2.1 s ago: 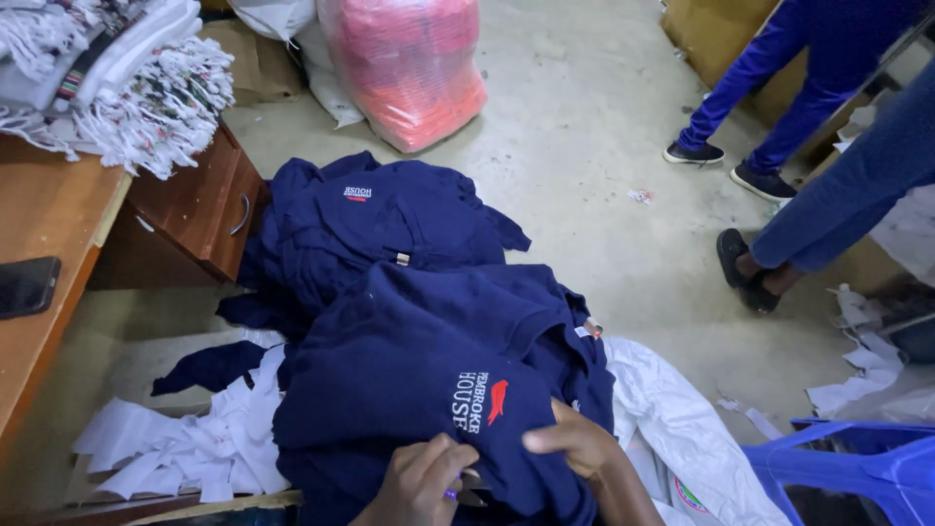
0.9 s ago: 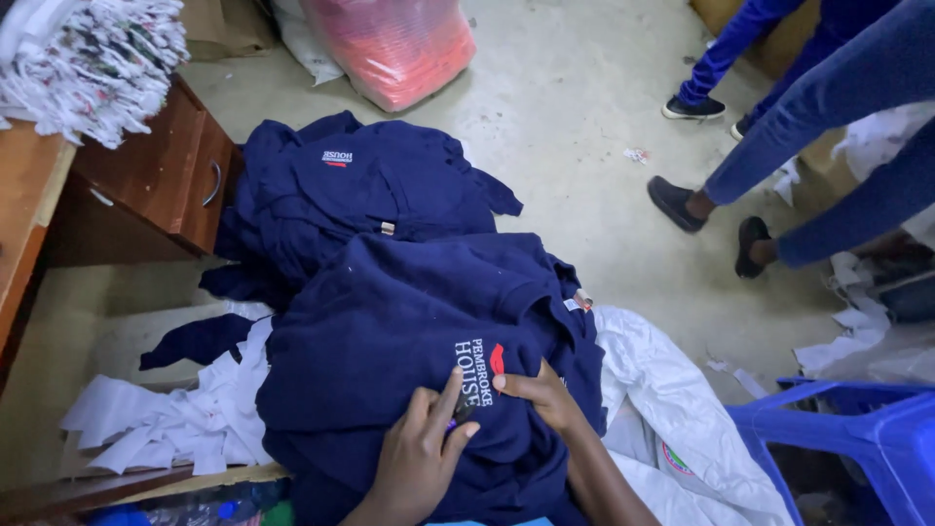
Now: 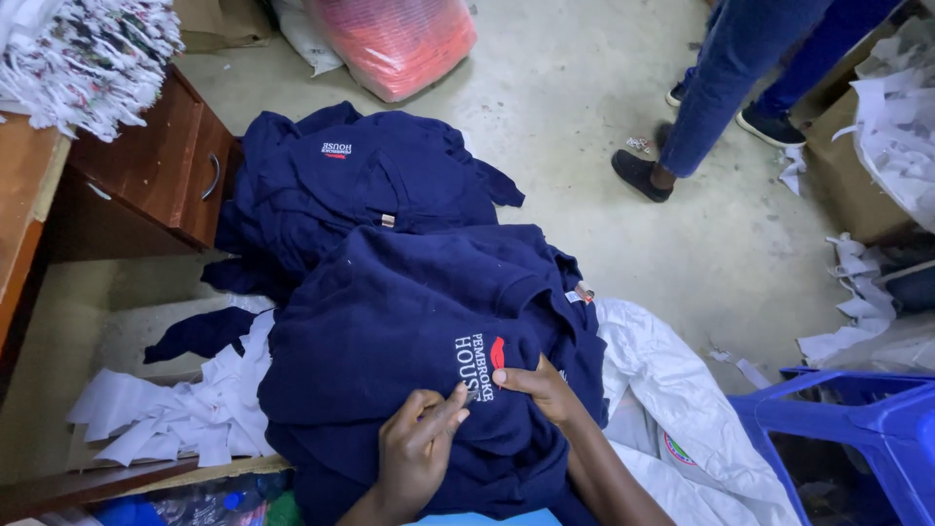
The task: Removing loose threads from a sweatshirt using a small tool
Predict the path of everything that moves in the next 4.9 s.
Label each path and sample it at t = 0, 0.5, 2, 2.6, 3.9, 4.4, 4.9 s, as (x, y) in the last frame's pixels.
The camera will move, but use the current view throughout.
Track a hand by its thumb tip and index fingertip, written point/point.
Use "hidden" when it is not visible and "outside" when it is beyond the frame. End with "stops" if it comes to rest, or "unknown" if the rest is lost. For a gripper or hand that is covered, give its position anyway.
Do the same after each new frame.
purple-handled thread snips: (459, 405) (460, 402) (459, 421) (468, 417) (473, 421) (461, 417) (457, 415)
left hand: (463, 414)/(465, 387) (460, 411)/(465, 386) (463, 433)/(461, 402) (466, 429)/(465, 399) (471, 433)/(476, 406) (462, 429)/(459, 396) (461, 428)/(458, 396)

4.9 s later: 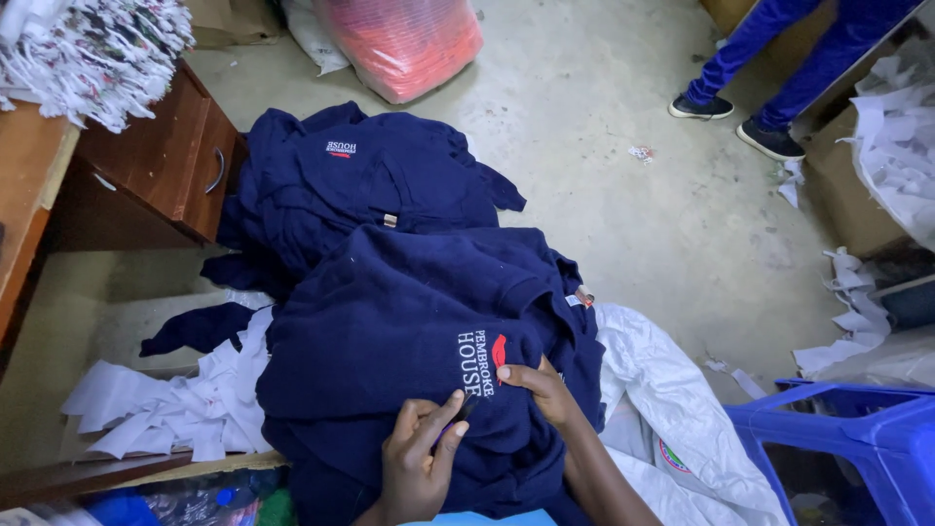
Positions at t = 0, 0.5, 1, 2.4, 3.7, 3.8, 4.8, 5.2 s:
purple-handled thread snips: (460, 413) (459, 410) (459, 412) (472, 402) (465, 400) (464, 402) (462, 399) (427, 346)
navy sweatshirt with logo: (428, 351) (425, 352) (427, 352) (443, 346) (449, 343) (448, 343) (445, 343) (434, 342)
left hand: (464, 426)/(461, 394) (463, 419)/(461, 394) (463, 425)/(459, 394) (469, 413)/(475, 389) (468, 407)/(470, 379) (469, 406)/(472, 379) (463, 405)/(475, 381) (465, 495)/(492, 510)
right hand: (505, 372)/(493, 353) (504, 374)/(494, 354) (504, 378)/(493, 354) (507, 386)/(502, 350) (504, 385)/(500, 352) (505, 384)/(500, 350) (505, 391)/(504, 354) (525, 352)/(494, 358)

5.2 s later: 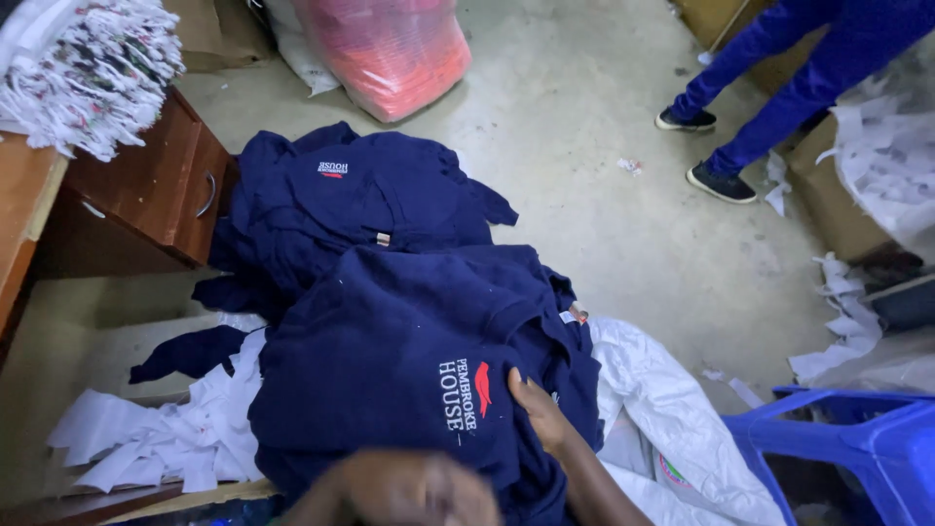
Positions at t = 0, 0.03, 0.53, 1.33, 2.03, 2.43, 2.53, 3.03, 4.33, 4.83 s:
purple-handled thread snips: (416, 369) (414, 366) (380, 317) (409, 455) (395, 329) (389, 273) (422, 358) (419, 393) hidden (432, 452)
navy sweatshirt with logo: (421, 368) (420, 368) (394, 412) (344, 491) (347, 523) (347, 523) (347, 523) (347, 523) hidden hidden
navy sweatshirt with logo: (368, 193) (368, 193) (368, 193) (368, 193) (376, 230) (365, 272) (360, 308) (419, 323) (399, 393) (394, 390)
left hand: (455, 523)/outside (445, 456)/(462, 453) (382, 331)/(369, 300) (407, 477)/(422, 469) (361, 279)/(357, 280) (380, 273)/(395, 269) (403, 345)/(429, 336) (408, 391)/(433, 352) outside (447, 452)/(443, 396)
right hand: (515, 370)/(484, 377) (512, 372)/(486, 378) (505, 370)/(482, 386) (595, 381)/(586, 350) (422, 442)/(422, 410) (437, 414)/(428, 395) (434, 411)/(428, 383) (479, 400)/(477, 376) (500, 436)/(525, 368) (500, 418)/(486, 386)

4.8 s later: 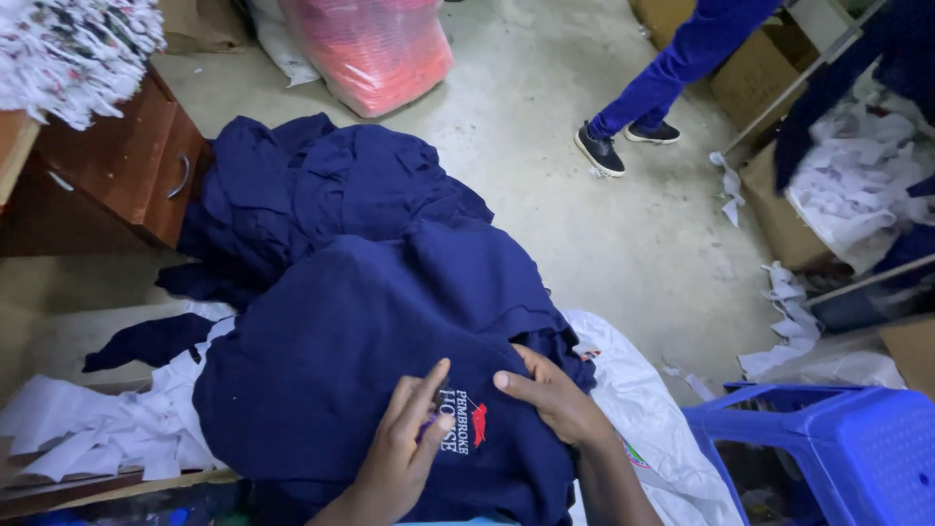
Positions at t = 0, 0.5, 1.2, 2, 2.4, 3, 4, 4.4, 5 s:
purple-handled thread snips: (432, 418) (456, 429) (465, 430) (466, 430) (469, 430) (456, 418) stops
left hand: (447, 418)/(444, 366) (456, 445)/(455, 405) (457, 450)/(462, 413) (465, 445)/(463, 407) (466, 443)/(466, 406) (453, 434)/(454, 398) (445, 441)/(452, 405) (449, 435)/(459, 404) (449, 431)/(456, 400)

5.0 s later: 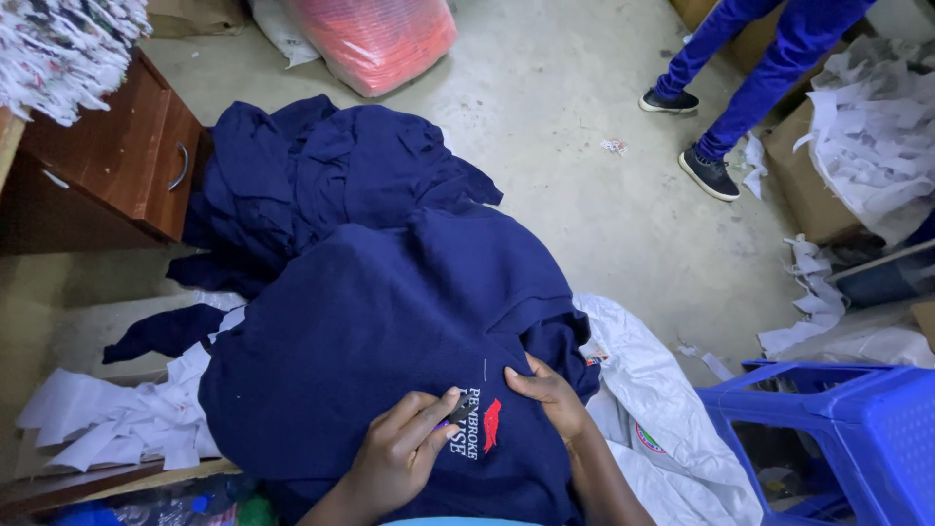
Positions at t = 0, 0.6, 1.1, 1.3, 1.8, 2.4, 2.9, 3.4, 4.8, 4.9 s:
purple-handled thread snips: (453, 416) (436, 413) (440, 413) (444, 411) (443, 411) (446, 404) (440, 426) (442, 424) (447, 435) (447, 434)
left hand: (452, 425)/(458, 394) (445, 421)/(452, 385) (437, 420)/(447, 392) (440, 419)/(452, 392) (436, 416)/(451, 394) (439, 412)/(453, 388) (436, 435)/(448, 409) (441, 432)/(452, 403) (440, 442)/(456, 418) (439, 442)/(456, 417)
right hand: (510, 374)/(492, 354) (493, 414)/(474, 380) (502, 395)/(487, 372) (506, 394)/(491, 371) (506, 397)/(490, 370) (506, 397)/(488, 368) (504, 389)/(486, 368) (505, 389)/(484, 365) stops

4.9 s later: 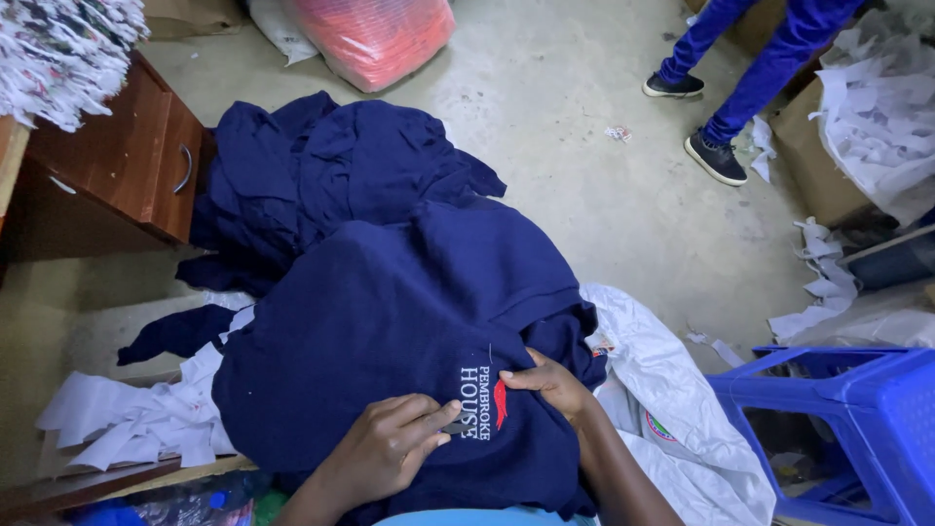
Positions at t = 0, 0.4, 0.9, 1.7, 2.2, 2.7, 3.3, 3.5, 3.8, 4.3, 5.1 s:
purple-handled thread snips: (450, 428) (455, 426) (454, 420) (462, 426) (461, 433) (461, 433) (461, 434) (461, 435) (464, 432) (465, 422) (505, 463)
left hand: (443, 437)/(458, 411) (444, 434)/(462, 409) (442, 429)/(461, 403) (458, 440)/(469, 412) (454, 444)/(464, 414) (451, 446)/(465, 412) (451, 448)/(463, 414) (452, 448)/(462, 414) (456, 446)/(466, 412) (454, 439)/(463, 410) (490, 472)/(509, 440)
right hand: (508, 378)/(488, 355) (508, 378)/(486, 355) (507, 378)/(484, 358) (505, 379)/(487, 359) (506, 379)/(488, 354) (506, 379)/(488, 354) (506, 378)/(488, 356) (507, 379)/(488, 355) (506, 379)/(487, 355) (506, 379)/(487, 355) (490, 354)/(473, 345)

